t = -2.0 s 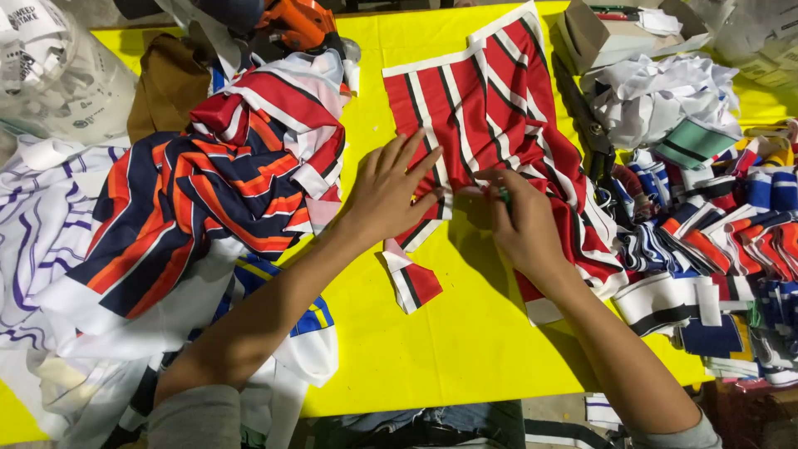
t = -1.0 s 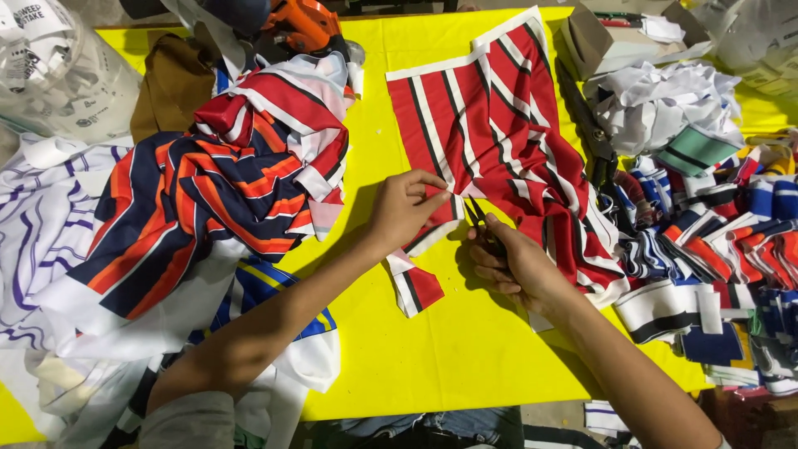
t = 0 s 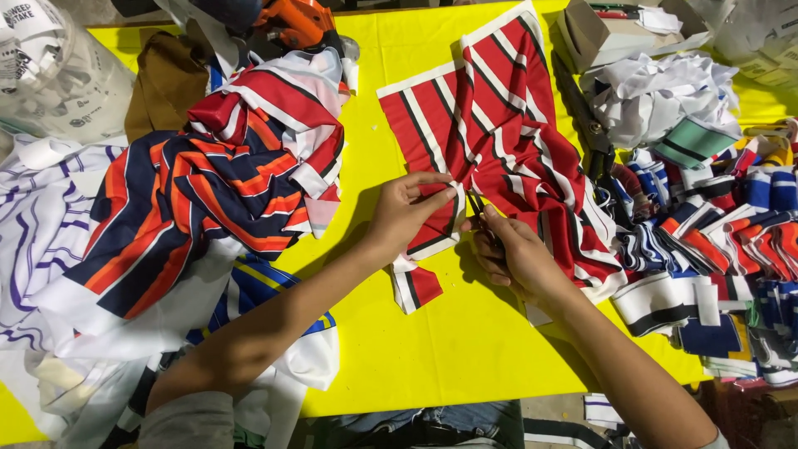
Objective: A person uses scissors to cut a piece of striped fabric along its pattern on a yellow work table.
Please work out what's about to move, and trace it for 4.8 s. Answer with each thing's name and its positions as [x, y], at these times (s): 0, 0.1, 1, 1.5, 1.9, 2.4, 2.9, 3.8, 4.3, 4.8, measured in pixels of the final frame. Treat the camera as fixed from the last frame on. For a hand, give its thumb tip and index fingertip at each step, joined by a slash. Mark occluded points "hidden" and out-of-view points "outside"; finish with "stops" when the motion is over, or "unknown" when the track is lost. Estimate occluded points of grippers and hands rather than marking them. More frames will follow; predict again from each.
left hand: [455, 194]/[453, 174] [454, 192]/[445, 172] [467, 204]/[456, 175] [471, 208]/[462, 184] [470, 206]/[460, 180] [471, 212]/[461, 184] stops

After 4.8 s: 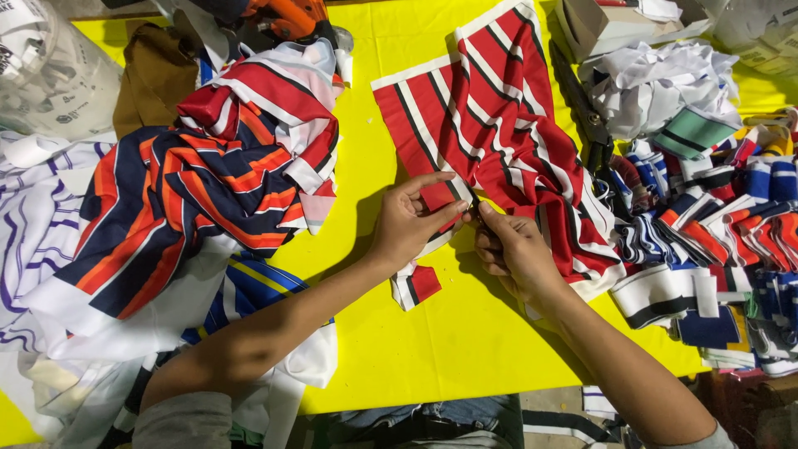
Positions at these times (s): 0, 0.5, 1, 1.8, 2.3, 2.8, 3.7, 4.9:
left hand: [465, 209]/[454, 172] [465, 211]/[454, 172] [462, 205]/[446, 162] [445, 187]/[440, 163] [454, 196]/[442, 164] stops
right hand: [479, 198]/[494, 236] [477, 198]/[493, 237] [479, 195]/[495, 233] [474, 203]/[474, 231] [481, 199]/[462, 229] [486, 199]/[476, 228] [486, 200]/[479, 227] [488, 201]/[482, 231]

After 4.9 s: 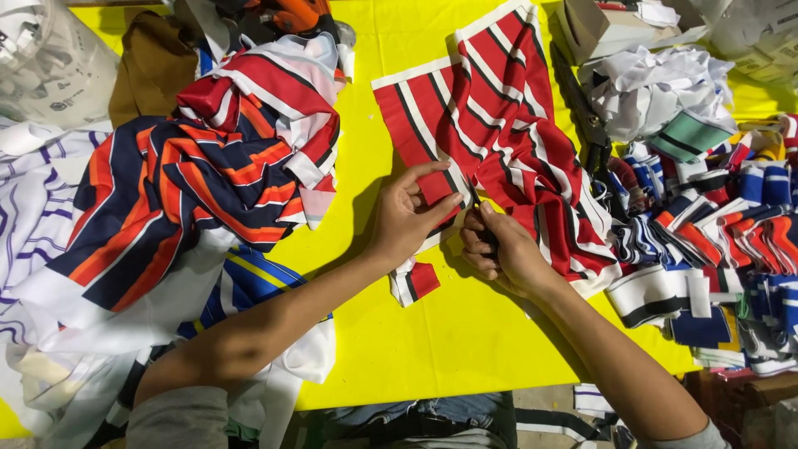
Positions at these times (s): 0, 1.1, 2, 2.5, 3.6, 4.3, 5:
small black scissors: [478, 206] [478, 206] [478, 205] [478, 205] [479, 204] [493, 204] [507, 204]
left hand: [456, 198]/[445, 160] [461, 202]/[452, 163] [464, 206]/[454, 167] [466, 208]/[456, 169] [466, 215]/[456, 167] [451, 216]/[437, 151] [449, 211]/[436, 208]
right hand: [489, 199]/[482, 229] [488, 201]/[483, 233] [487, 201]/[483, 234] [488, 201]/[484, 235] [488, 203]/[484, 237] [565, 163]/[533, 173] [508, 178]/[474, 212]

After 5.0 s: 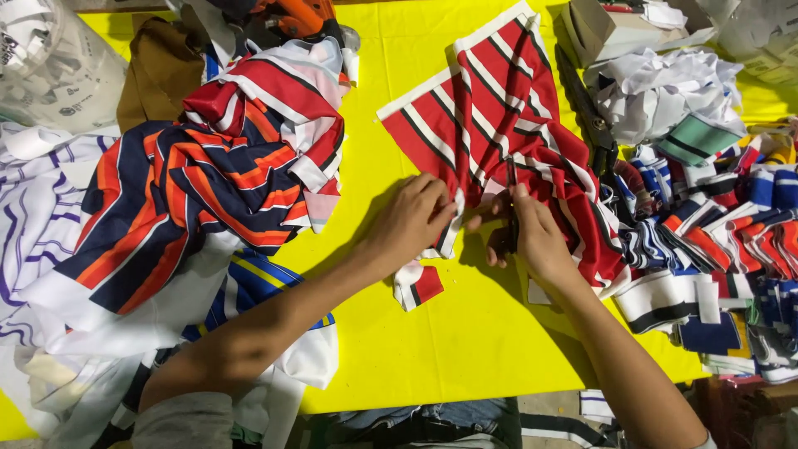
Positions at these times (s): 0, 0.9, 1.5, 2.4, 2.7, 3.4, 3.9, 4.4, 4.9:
small black scissors: [512, 206] [515, 185] [512, 187] [484, 230] [505, 215] [509, 203] [480, 224] [483, 217] [481, 213]
left hand: [453, 212]/[440, 210] [461, 206]/[460, 166] [457, 197]/[458, 174] [446, 195]/[410, 197] [434, 205]/[421, 203] [434, 182]/[436, 161] [454, 189]/[448, 166] [461, 198]/[451, 156] [464, 210]/[457, 173]
right hand: [513, 179]/[478, 214] [523, 186]/[490, 214] [522, 194]/[494, 224] [492, 212]/[481, 251] [514, 189]/[499, 230] [520, 189]/[485, 228] [485, 209]/[475, 248] [487, 201]/[478, 235] [489, 201]/[482, 237]

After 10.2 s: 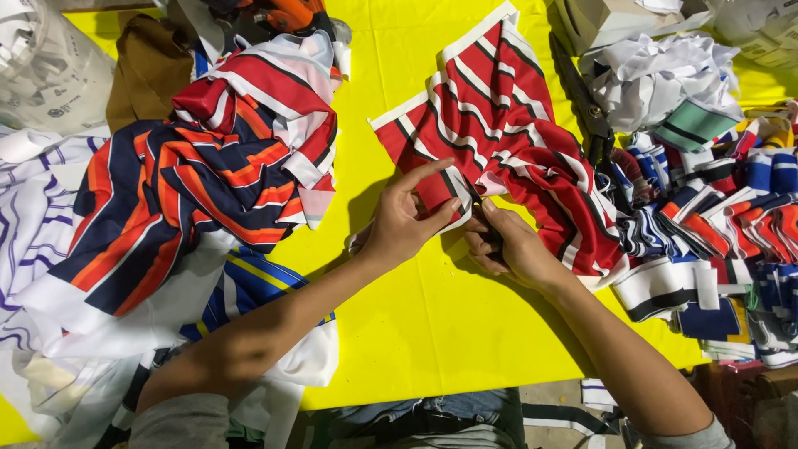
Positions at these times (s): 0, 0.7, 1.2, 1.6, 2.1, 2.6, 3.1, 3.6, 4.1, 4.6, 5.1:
left hand: [461, 209]/[455, 163] [463, 214]/[457, 163] [463, 214]/[457, 163] [463, 215]/[457, 160] [466, 216]/[457, 162] [464, 212]/[453, 155] [464, 213]/[452, 155] [464, 213]/[454, 153] [465, 220]/[458, 160] [465, 221]/[458, 161] [466, 226]/[459, 166]

